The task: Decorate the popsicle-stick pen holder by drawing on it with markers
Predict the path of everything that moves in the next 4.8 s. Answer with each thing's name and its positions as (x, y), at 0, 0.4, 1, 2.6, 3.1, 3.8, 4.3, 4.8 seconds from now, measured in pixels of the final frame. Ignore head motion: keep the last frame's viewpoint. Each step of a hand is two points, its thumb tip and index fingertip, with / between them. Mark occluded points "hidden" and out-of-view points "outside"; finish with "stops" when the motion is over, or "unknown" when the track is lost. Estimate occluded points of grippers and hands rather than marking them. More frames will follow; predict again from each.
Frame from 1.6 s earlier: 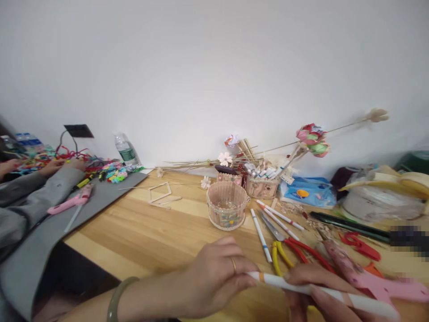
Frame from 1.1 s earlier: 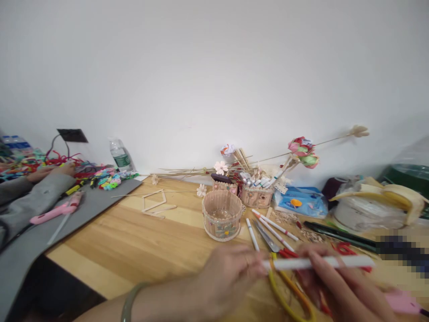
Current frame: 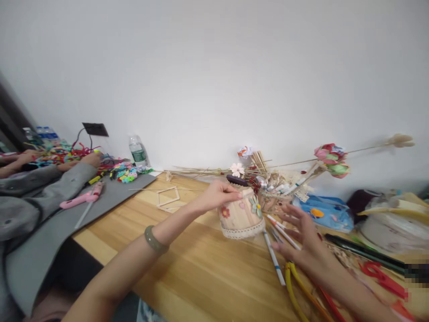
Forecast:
popsicle-stick pen holder with lace trim: (241, 215) (267, 223) (275, 231) (243, 234) (236, 235) stops
white marker with purple and green tips: hidden hidden hidden (273, 177) (259, 190) (309, 221) (352, 256) outside
white marker cap: hidden hidden hidden hidden hidden (365, 235) (418, 267) hidden
left hand: (246, 197)/(243, 206) (266, 191)/(260, 204) (272, 231)/(271, 220) (243, 196)/(243, 210) (260, 205)/(265, 199) (267, 215)/(267, 209) (285, 247)/(271, 240) (213, 196)/(208, 215)
right hand: (270, 233)/(282, 206) (275, 244)/(288, 207) (279, 252)/(292, 220) (278, 171)/(282, 170) (256, 188)/(258, 189) (297, 202)/(282, 211) (287, 221)/(296, 247) outside

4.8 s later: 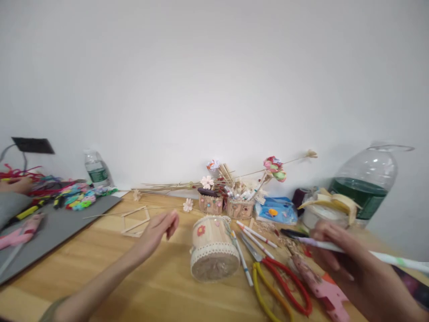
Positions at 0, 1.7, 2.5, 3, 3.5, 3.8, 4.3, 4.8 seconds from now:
popsicle-stick pen holder with lace trim: (214, 248) (225, 259) stops
white marker with purple and green tips: (359, 255) (268, 273) (277, 279) (278, 277) (276, 274) stops
white marker cap: (418, 266) hidden hidden (307, 284) (306, 282) (303, 279) (293, 277) hidden
left hand: (183, 210)/(179, 230) (217, 230)/(207, 245) stops
right hand: (325, 219)/(327, 255) (240, 249)/(247, 270) (238, 255)/(250, 275) (240, 253)/(249, 272) stops

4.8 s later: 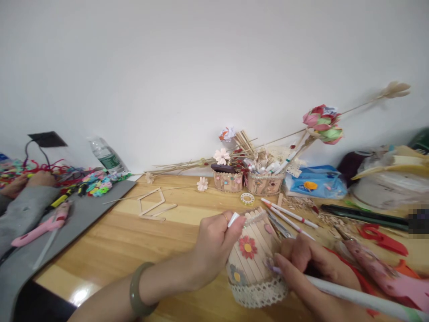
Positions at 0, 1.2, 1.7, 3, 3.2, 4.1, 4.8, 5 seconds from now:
white marker with purple and green tips: (349, 294) (347, 291) (348, 297) (340, 289) (343, 290) (342, 291) (345, 293) (344, 294)

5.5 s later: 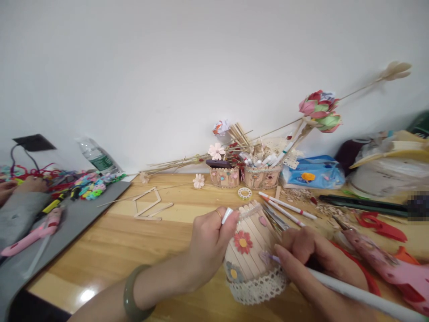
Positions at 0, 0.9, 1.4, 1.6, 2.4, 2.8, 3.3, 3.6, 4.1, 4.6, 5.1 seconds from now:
white marker with purple and green tips: (347, 291) (352, 295) (351, 292) (352, 293) (350, 295) (350, 297) (347, 293) (344, 292) (342, 290) (353, 293) (372, 300)
white marker cap: hidden hidden outside outside (426, 320) outside (420, 316) (413, 312) (410, 308) outside outside
right hand: (275, 246)/(302, 281) (280, 252)/(304, 281) (277, 247)/(305, 276) (275, 245)/(301, 275) (274, 249)/(302, 280) (272, 250)/(299, 279) (272, 249)/(300, 282) (269, 248)/(295, 278) (270, 252)/(296, 283) (270, 248)/(292, 276) (276, 251)/(302, 277)

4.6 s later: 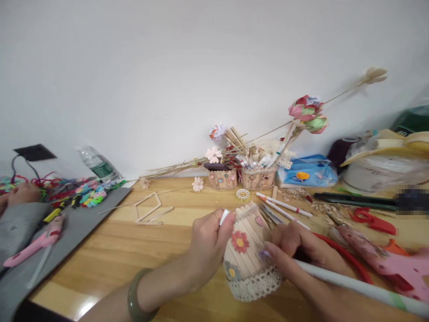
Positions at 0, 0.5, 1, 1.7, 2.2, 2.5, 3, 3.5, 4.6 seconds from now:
popsicle-stick pen holder with lace trim: (250, 253) (249, 252) (249, 253) (250, 253) (254, 249) (254, 248) (252, 249) (255, 256) (241, 234)
white marker with purple and green tips: (339, 281) (355, 286) (356, 285) (359, 278) (372, 252) (376, 254) (292, 205) (338, 200) (391, 312)
white marker cap: (224, 216) (223, 217) (224, 217) (223, 216) (224, 212) (225, 206) (229, 212) (224, 221) (208, 228)
white marker cap: (409, 304) outside outside outside outside outside (347, 196) (406, 192) (351, 228)
left hand: (230, 215)/(222, 236) (230, 214)/(222, 235) (229, 214)/(221, 236) (229, 213)/(221, 234) (229, 210)/(221, 232) (230, 206)/(240, 208) (235, 213)/(241, 206) (230, 220)/(239, 218) (213, 228)/(226, 215)
right hand: (265, 245)/(285, 269) (270, 246)/(295, 270) (267, 245)/(294, 270) (271, 241)/(298, 264) (299, 217)/(311, 245) (315, 221)/(304, 227) (269, 186)/(284, 213) (293, 175)/(304, 209) (360, 296)/(365, 319)

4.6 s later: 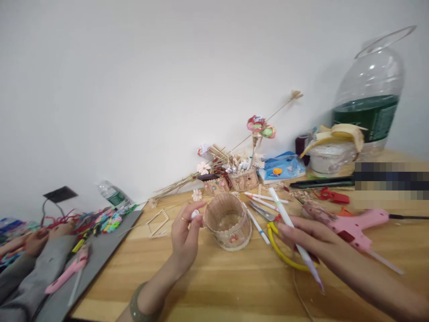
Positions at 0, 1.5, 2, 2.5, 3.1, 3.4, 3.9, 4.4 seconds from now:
popsicle-stick pen holder with lace trim: (228, 222) (228, 222) (228, 222) (235, 223) (237, 235) (236, 228) stops
white marker with purple and green tips: (294, 234) outside (292, 273) (309, 210) (254, 194) (258, 210) (254, 212) (252, 211)
white marker cap: (196, 215) hidden (200, 241) (203, 205) (211, 213) stops
white marker cap: (273, 194) hidden (203, 242) (206, 202) (214, 210) stops
left hand: (200, 215)/(207, 205) outside (204, 250)/(207, 243) (206, 202)/(209, 204) (212, 209)/(216, 212) (214, 210)/(220, 214) stops

